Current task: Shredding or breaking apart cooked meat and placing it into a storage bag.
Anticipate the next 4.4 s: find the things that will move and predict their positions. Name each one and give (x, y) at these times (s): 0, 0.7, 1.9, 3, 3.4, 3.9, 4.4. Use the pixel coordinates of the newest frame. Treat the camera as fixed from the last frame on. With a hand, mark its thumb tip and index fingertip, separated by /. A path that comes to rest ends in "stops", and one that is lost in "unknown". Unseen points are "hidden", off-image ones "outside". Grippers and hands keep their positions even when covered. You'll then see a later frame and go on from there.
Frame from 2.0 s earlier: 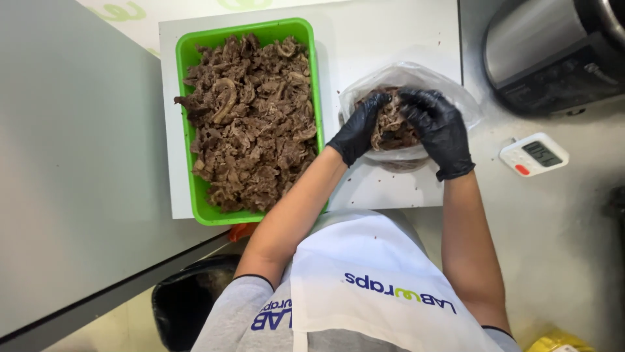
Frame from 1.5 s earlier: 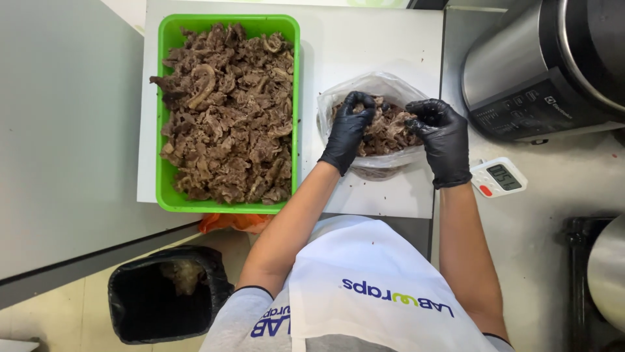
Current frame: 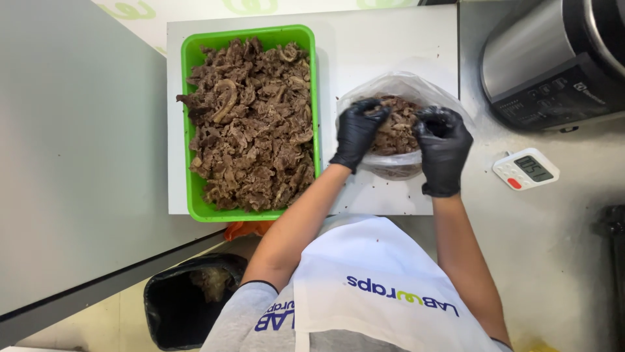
small chunk of cooked meat: (379, 110) (379, 109) (390, 104) (390, 112) (395, 112) (375, 103) (391, 113)
left hand: (390, 109)/(384, 103) (395, 112)/(387, 104) (386, 108)/(383, 97) (403, 117)/(396, 100) (403, 114)/(399, 109) (387, 103)/(382, 99) (395, 122)/(400, 103)
right hand: (419, 123)/(427, 113) (412, 122)/(415, 110) (410, 120)/(400, 111) (404, 112)/(409, 105) (411, 114)/(414, 107) (416, 134)/(413, 128) (391, 117)/(397, 105)

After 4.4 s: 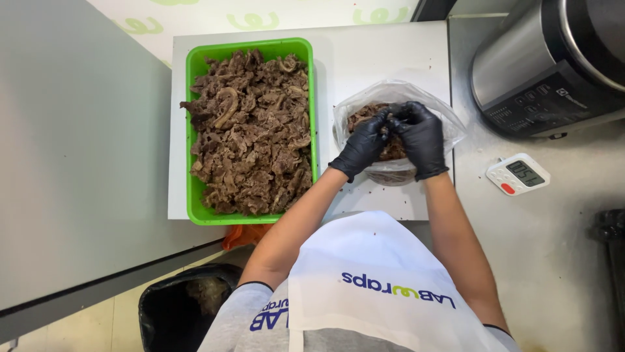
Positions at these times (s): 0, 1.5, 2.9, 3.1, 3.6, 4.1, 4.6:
small chunk of cooked meat: (389, 117) (377, 110) (393, 120) (393, 118) (379, 116) (393, 118) (397, 114)
left hand: (393, 126)/(397, 107) (377, 108)/(372, 106) (398, 123)/(397, 113) (396, 120)/(393, 110) (385, 117)/(382, 105) (396, 126)/(389, 116) (388, 116)/(391, 112)
right hand: (388, 121)/(394, 109) (410, 121)/(417, 116) (393, 126)/(404, 119) (393, 128)/(401, 122) (416, 115)/(421, 112) (394, 126)/(404, 115) (402, 123)/(404, 122)

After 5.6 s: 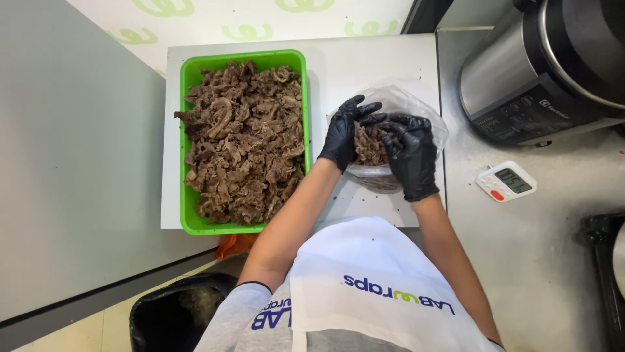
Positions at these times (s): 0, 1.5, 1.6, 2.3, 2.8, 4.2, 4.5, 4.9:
small chunk of cooked meat: (376, 127) (391, 124) (386, 126) (382, 128) (372, 131) (382, 129) (383, 134) (380, 128)
left hand: (354, 107)/(363, 96) (395, 129)/(388, 118) (386, 131)/(380, 120) (380, 128)/(373, 125) (368, 99)/(371, 93) (365, 131)/(366, 122) (379, 140)/(376, 131) (375, 134)/(372, 124)
right hand: (384, 136)/(383, 128) (395, 129)/(401, 124) (396, 128)/(393, 120) (399, 135)/(388, 138) (372, 149)/(381, 133) (397, 130)/(396, 124) (383, 136)/(389, 126) (384, 136)/(392, 123)

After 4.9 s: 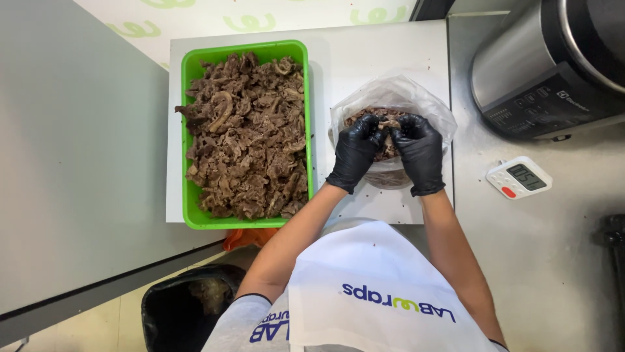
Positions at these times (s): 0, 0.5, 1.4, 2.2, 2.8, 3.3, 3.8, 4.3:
curved strip of fatty meat: (225, 110) (225, 110) (225, 110) (225, 110) (225, 110) (225, 110) (208, 101) (400, 124)
left hand: (383, 131)/(381, 121) (379, 126)/(378, 120) (396, 140)/(392, 126) (394, 132)/(390, 104) (411, 144)/(407, 135) (296, 118)/(311, 117) (207, 114)/(206, 95) (399, 124)/(399, 116)
right hand: (393, 133)/(402, 119) (400, 128)/(407, 120) (391, 119)/(400, 115) (413, 132)/(417, 131) (425, 131)/(435, 136) (412, 154)/(423, 155) (422, 159)/(423, 150) (408, 133)/(417, 115)

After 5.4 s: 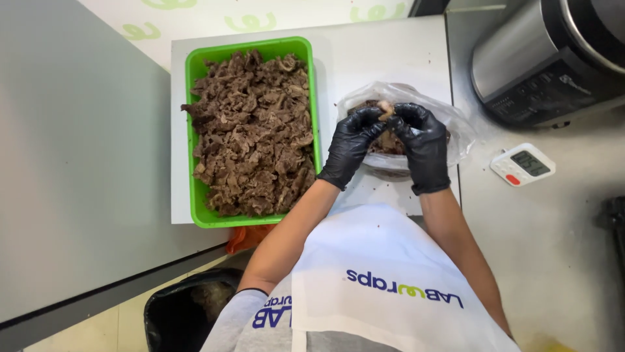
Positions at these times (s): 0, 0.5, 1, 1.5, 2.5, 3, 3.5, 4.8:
curved strip of fatty meat: (386, 113) (387, 119) (384, 129) (374, 113) (376, 111) (370, 121) (381, 119) (389, 140)
left hand: (388, 122)/(381, 107) (386, 115)/(388, 114) (386, 122)/(387, 119) (385, 109)/(381, 105) (368, 116)/(366, 103) (377, 127)/(368, 113) (382, 127)/(374, 110) (377, 127)/(377, 116)
right hand: (387, 119)/(394, 108) (394, 120)/(399, 116) (399, 115)/(404, 111) (376, 130)/(387, 116) (383, 121)/(387, 101) (403, 128)/(393, 121) (390, 122)/(397, 119) (399, 129)/(405, 123)

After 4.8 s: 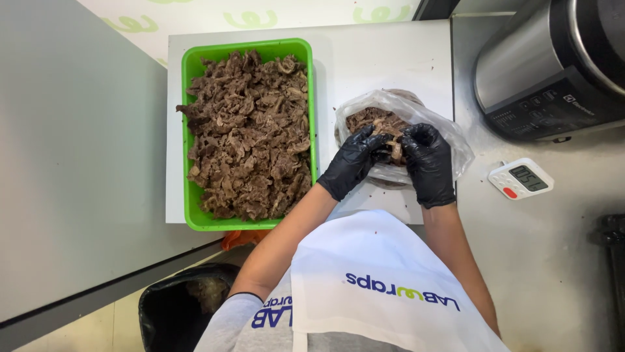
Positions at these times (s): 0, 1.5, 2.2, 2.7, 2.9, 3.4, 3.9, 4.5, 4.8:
curved strip of fatty meat: (393, 147) (331, 138) (181, 323) hidden hidden hidden hidden hidden hidden
large ragged slice of cooked meat: hidden hidden hidden (290, 160) (295, 149) (286, 151) (379, 122) (475, 130) (413, 141)
left hand: (381, 135)/(382, 122) (346, 149)/(333, 120) (201, 343)/(202, 340) (216, 277)/(216, 272) (235, 232)/(236, 222) (253, 162)/(259, 143) (355, 154)/(350, 132) (382, 127)/(375, 107) (396, 138)/(402, 123)
right hand: (403, 138)/(410, 132) (401, 143)/(404, 139) (405, 136)/(407, 133) (286, 175)/(290, 165) (291, 166)/(291, 151) (292, 162)/(295, 137) (388, 126)/(399, 97) (458, 131)/(478, 112) (398, 151)/(413, 132)

